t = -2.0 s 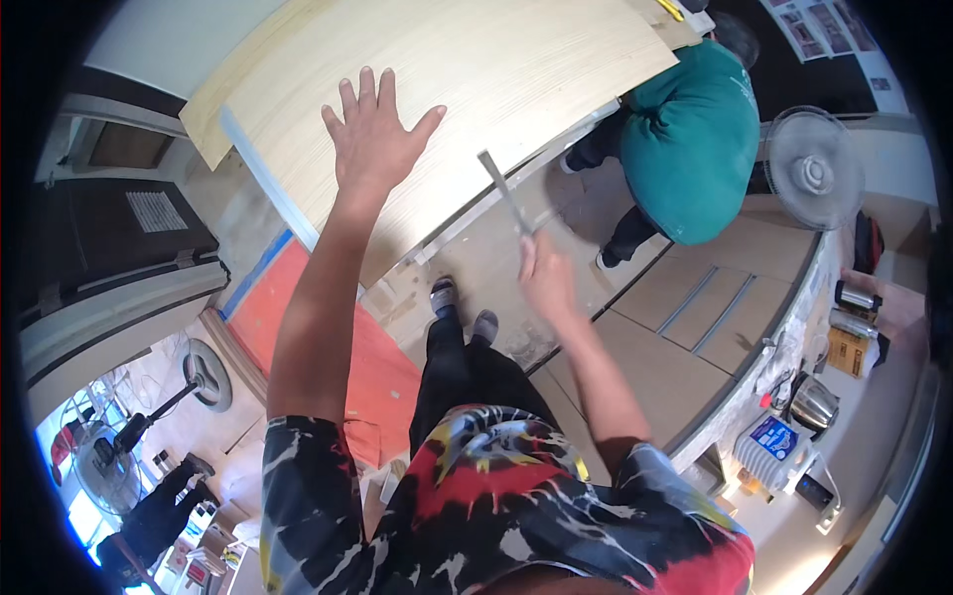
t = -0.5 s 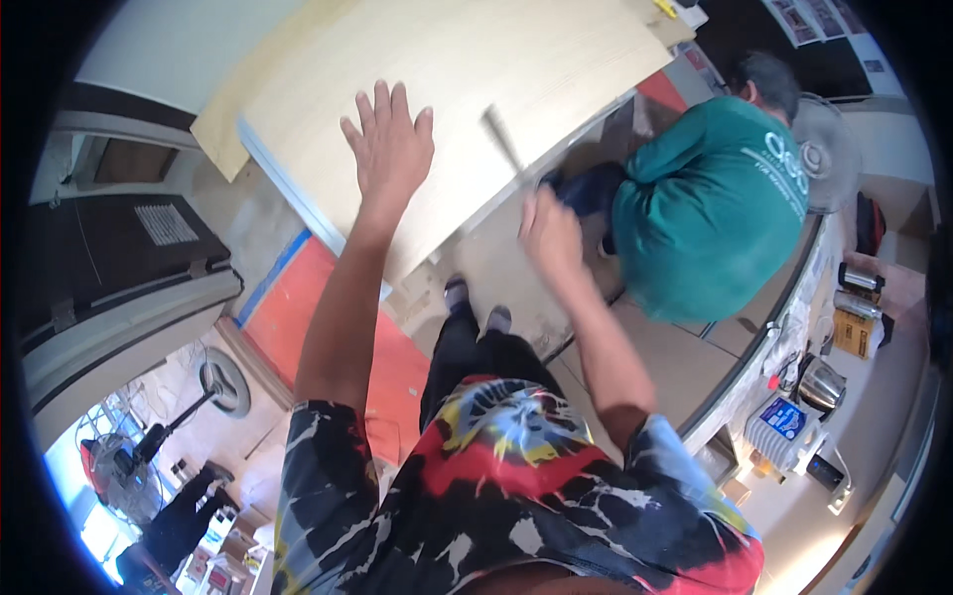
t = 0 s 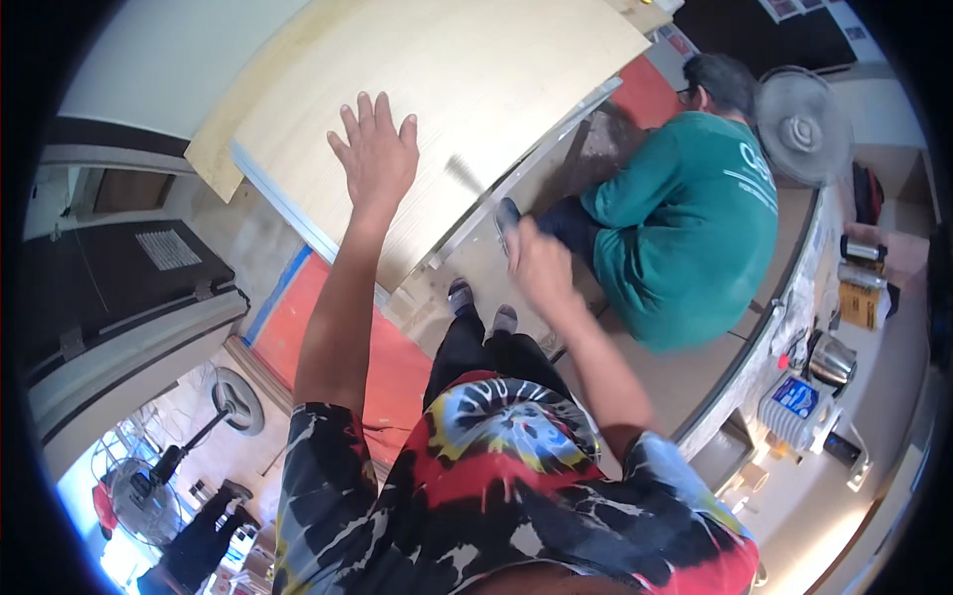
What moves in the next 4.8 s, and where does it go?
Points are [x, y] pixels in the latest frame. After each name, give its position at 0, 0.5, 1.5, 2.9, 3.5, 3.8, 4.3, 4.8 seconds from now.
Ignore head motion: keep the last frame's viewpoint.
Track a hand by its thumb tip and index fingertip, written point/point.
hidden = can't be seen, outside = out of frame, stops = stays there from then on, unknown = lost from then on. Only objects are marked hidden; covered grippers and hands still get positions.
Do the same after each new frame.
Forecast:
metal hand file with red and black handle: [494, 211] [520, 334] [530, 226] [528, 278] [495, 180] [487, 229] [519, 148] [490, 214]
left hand: [409, 121]/[377, 98] [449, 248]/[441, 203] [428, 262]/[408, 233] [476, 248]/[491, 227] [410, 158]/[371, 127] stops
right hand: [511, 236]/[524, 241] [525, 348]/[532, 352] [521, 248]/[527, 251] [525, 298]/[515, 298] [500, 202]/[507, 209] [497, 251]/[507, 255] [524, 174]/[532, 182] [498, 242]/[508, 244]

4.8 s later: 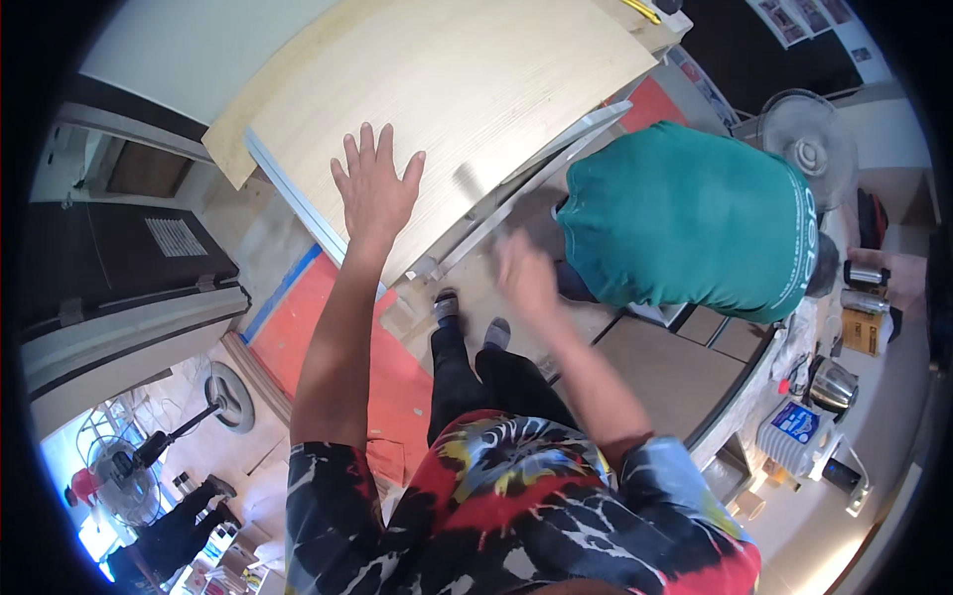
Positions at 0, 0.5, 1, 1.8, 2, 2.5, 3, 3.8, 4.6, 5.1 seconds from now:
metal hand file with red and black handle: [496, 220] [471, 263] [464, 247] [550, 207] [552, 176] [504, 155] [377, 299] [422, 454] [391, 448] [289, 366]
left hand: [419, 155]/[384, 127] [409, 155]/[381, 131] [397, 160]/[375, 130] [536, 168]/[557, 131] [504, 210]/[515, 184] [434, 340]/[421, 322] [424, 360]/[410, 351] [432, 453]/[438, 455] [398, 439]/[405, 446] [297, 357]/[300, 367]
right hand: [503, 248]/[512, 252] [488, 274]/[501, 277] [475, 269]/[481, 274] [536, 221]/[539, 230] [532, 182]/[529, 198] [497, 144]/[495, 172] [381, 297]/[383, 295] [604, 86]/[615, 79] [515, 161]/[521, 166] [542, 134]/[544, 144]

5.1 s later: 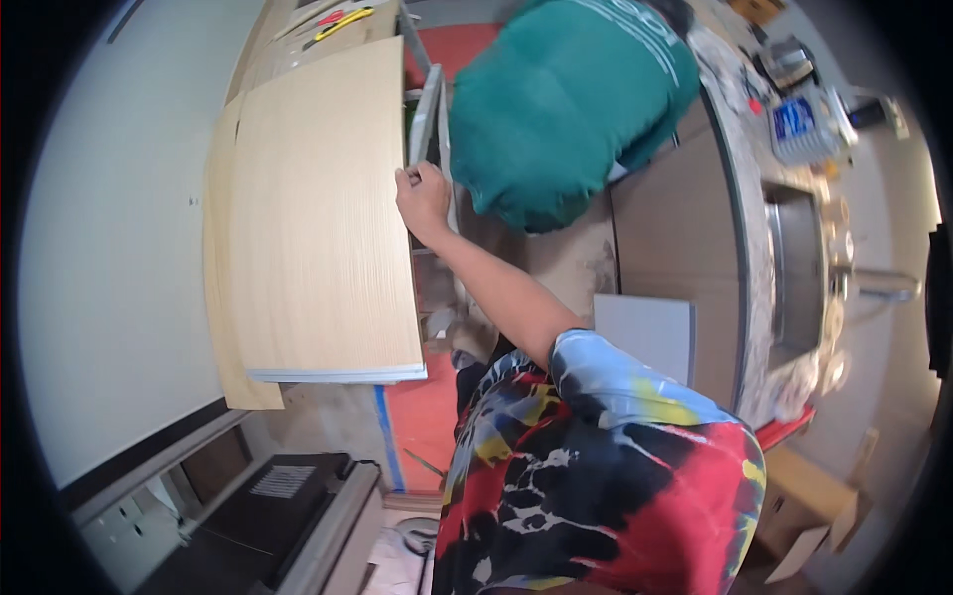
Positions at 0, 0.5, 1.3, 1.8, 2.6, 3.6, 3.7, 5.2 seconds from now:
metal hand file with red and black handle: [438, 473] [392, 460] [517, 360] [620, 350] [583, 475] [518, 519] [522, 519] hidden
left hand: [436, 462]/[446, 466] [393, 458]/[401, 465] [529, 391]/[501, 371] [463, 331]/[451, 314] [420, 194]/[424, 166] [371, 264]/[340, 235] [369, 265]/[338, 237] unknown
right hand: [399, 172]/[408, 174] [410, 285]/[413, 292] [511, 386]/[506, 396] [612, 363]/[618, 361] [574, 482]/[572, 487] [501, 527]/[495, 530] [500, 530]/[493, 533] [499, 534]/[494, 536]

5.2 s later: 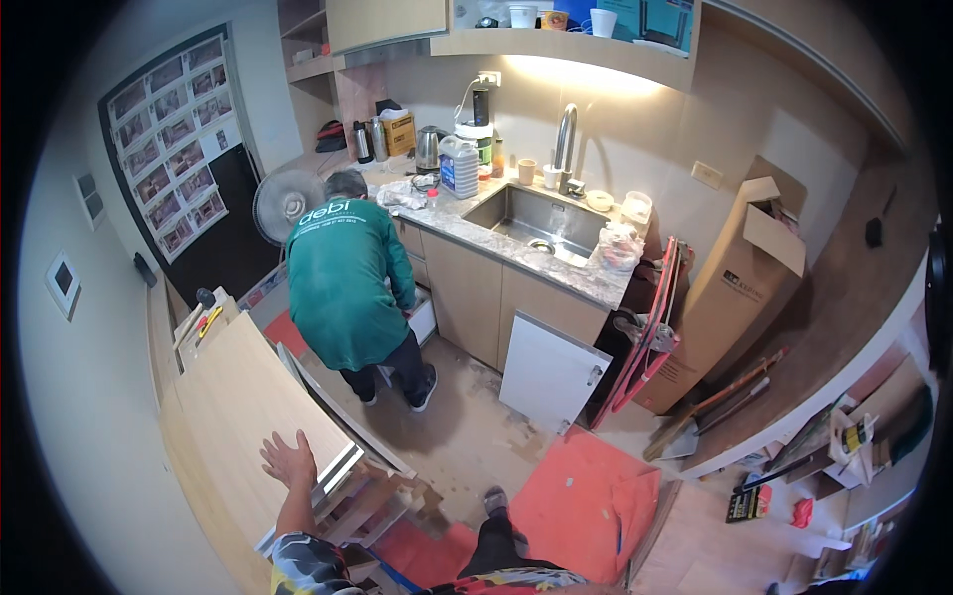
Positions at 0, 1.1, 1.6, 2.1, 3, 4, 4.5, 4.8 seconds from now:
metal hand file with red and black handle: hidden outside outside [643, 546] [425, 371] [317, 375] [271, 363] [297, 371]
right hand: [599, 560]/[603, 569] outside outside [635, 553]/[624, 567] [437, 374]/[448, 381] [319, 367]/[325, 368] [294, 362]/[299, 363] [299, 364]/[304, 364]

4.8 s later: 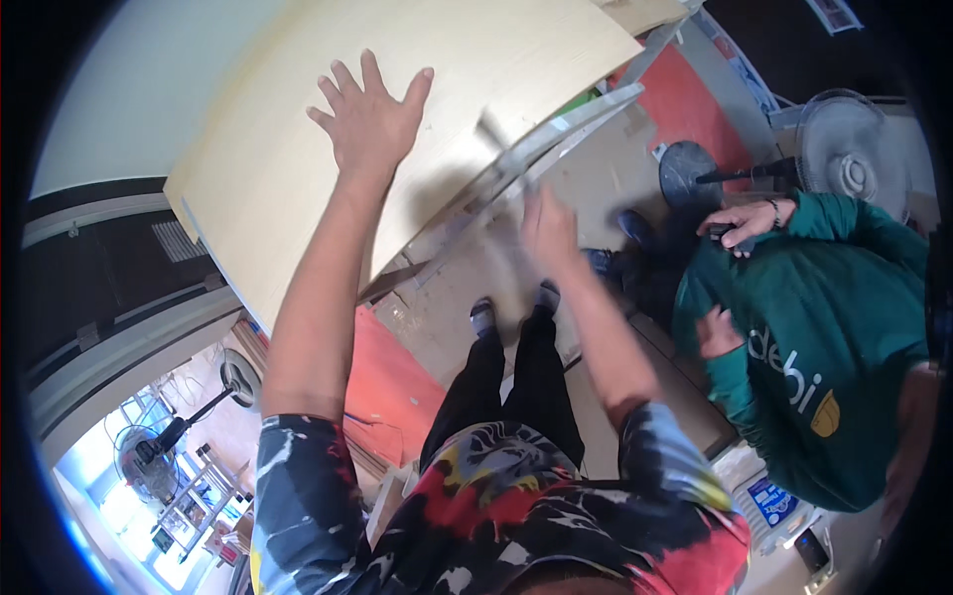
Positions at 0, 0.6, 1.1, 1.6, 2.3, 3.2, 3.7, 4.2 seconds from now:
metal hand file with red and black handle: [520, 173] [549, 160] [510, 208] [597, 104] [555, 176] [551, 125] [522, 214] [603, 102]
right hand: [532, 179]/[540, 185] [550, 171]/[552, 171] [533, 201]/[538, 202] [571, 154]/[574, 161] [559, 193]/[560, 201] [557, 178]/[565, 189] [543, 229]/[555, 233] [585, 148]/[591, 161]

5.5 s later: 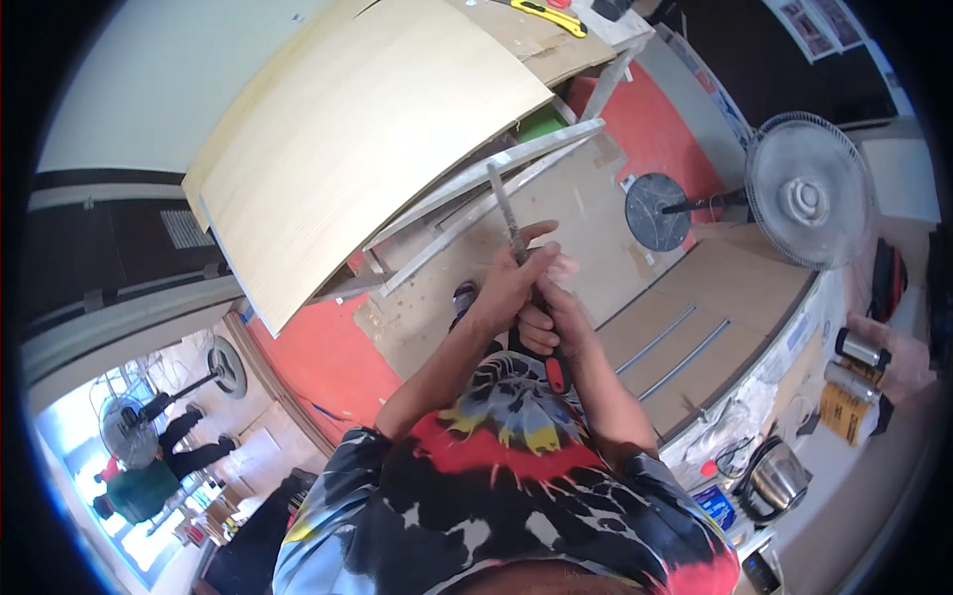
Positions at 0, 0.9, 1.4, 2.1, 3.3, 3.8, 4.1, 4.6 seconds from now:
metal hand file with red and black handle: [517, 244] [518, 306] [574, 253] [489, 145] [542, 112] [502, 196] [527, 137] [500, 196]
left hand: [542, 237]/[545, 226] [361, 138]/[370, 130] [512, 177]/[498, 135] [409, 99]/[369, 81] [414, 103]/[367, 84] stops
right hand: [545, 267]/[527, 300] [559, 328]/[559, 354] [571, 267]/[558, 282] [479, 175]/[490, 185] [517, 146]/[523, 160] [511, 195]/[519, 200] [521, 167]/[524, 171] [509, 197]/[517, 200]

